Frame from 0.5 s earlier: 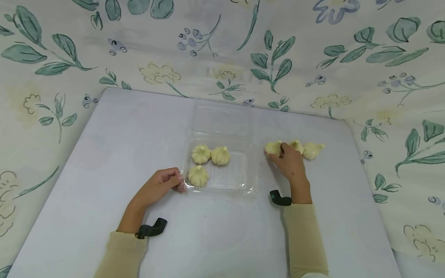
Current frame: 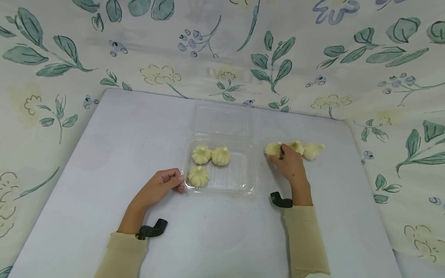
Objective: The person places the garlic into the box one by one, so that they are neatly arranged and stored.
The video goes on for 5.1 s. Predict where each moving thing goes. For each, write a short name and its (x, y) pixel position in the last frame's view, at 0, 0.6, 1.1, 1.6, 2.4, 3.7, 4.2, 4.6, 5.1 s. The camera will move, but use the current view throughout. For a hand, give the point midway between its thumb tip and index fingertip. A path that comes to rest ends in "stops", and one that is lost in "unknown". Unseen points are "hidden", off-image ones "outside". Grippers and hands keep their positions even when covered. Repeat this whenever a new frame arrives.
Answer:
garlic bulb: (273, 150) (276, 146) (259, 149) (230, 169) (220, 176) stops
right hand: (271, 151) (272, 149) (254, 152) (226, 171) (216, 180) (215, 176) (227, 172) (238, 168) (266, 156)

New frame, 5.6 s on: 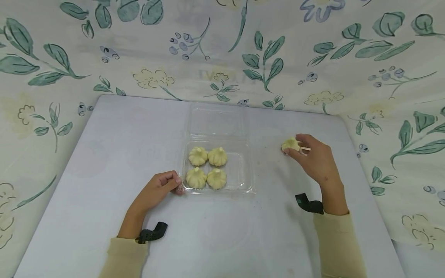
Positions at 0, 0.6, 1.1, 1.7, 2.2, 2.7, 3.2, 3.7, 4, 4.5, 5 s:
garlic bulb: (290, 146) (290, 146) (286, 147) (285, 146) (285, 147) (285, 147) (286, 147) (286, 147) (286, 149) (287, 150) (277, 143)

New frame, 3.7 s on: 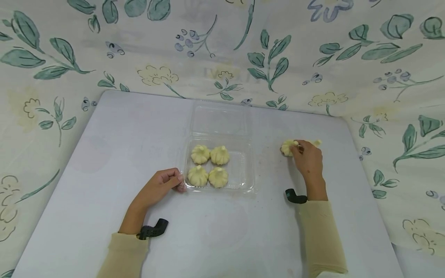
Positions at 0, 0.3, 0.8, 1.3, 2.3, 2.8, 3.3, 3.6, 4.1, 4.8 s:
garlic bulb: (289, 148) (289, 149) (290, 150) (281, 143) (240, 154) (238, 157) stops
right hand: (290, 144) (291, 145) (292, 145) (282, 140) (237, 151) (233, 154) stops

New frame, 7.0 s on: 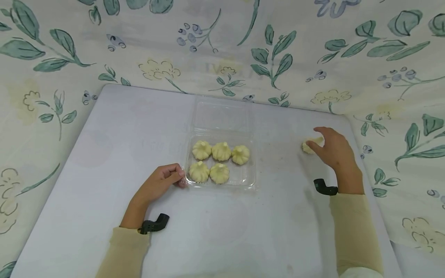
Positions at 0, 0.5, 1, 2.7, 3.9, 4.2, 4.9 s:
garlic bulb: (310, 145) (310, 145) (310, 145) (311, 146) (310, 147) (308, 144) (280, 148)
right hand: (307, 137) (307, 138) (306, 142) (306, 146) (306, 146) (303, 144) (275, 149)

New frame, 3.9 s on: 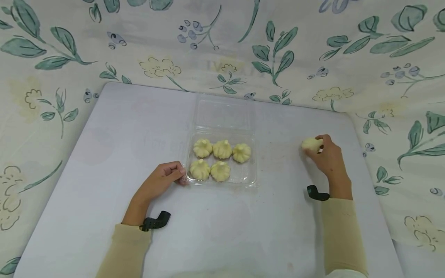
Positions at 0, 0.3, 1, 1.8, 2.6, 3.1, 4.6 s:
garlic bulb: (311, 144) (309, 142) (281, 145) (242, 167) (238, 172) (239, 172) (241, 174)
right hand: (307, 144) (304, 142) (276, 146) (238, 168) (234, 174) (233, 173) (254, 166)

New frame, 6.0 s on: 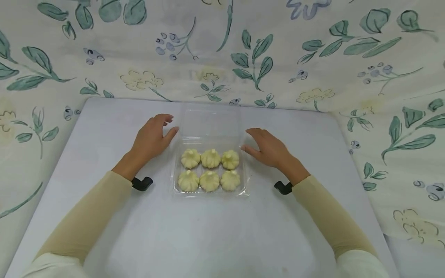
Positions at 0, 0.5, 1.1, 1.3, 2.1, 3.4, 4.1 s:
clear plastic clamshell box: (210, 152) (211, 152) (211, 151) (211, 151) (211, 154) (211, 170) (211, 170)
left hand: (169, 124) (173, 124) (173, 122) (172, 122) (167, 135) (165, 154) (169, 159)
right hand: (241, 140) (238, 131) (238, 129) (238, 129) (242, 136) (243, 153) (244, 162)

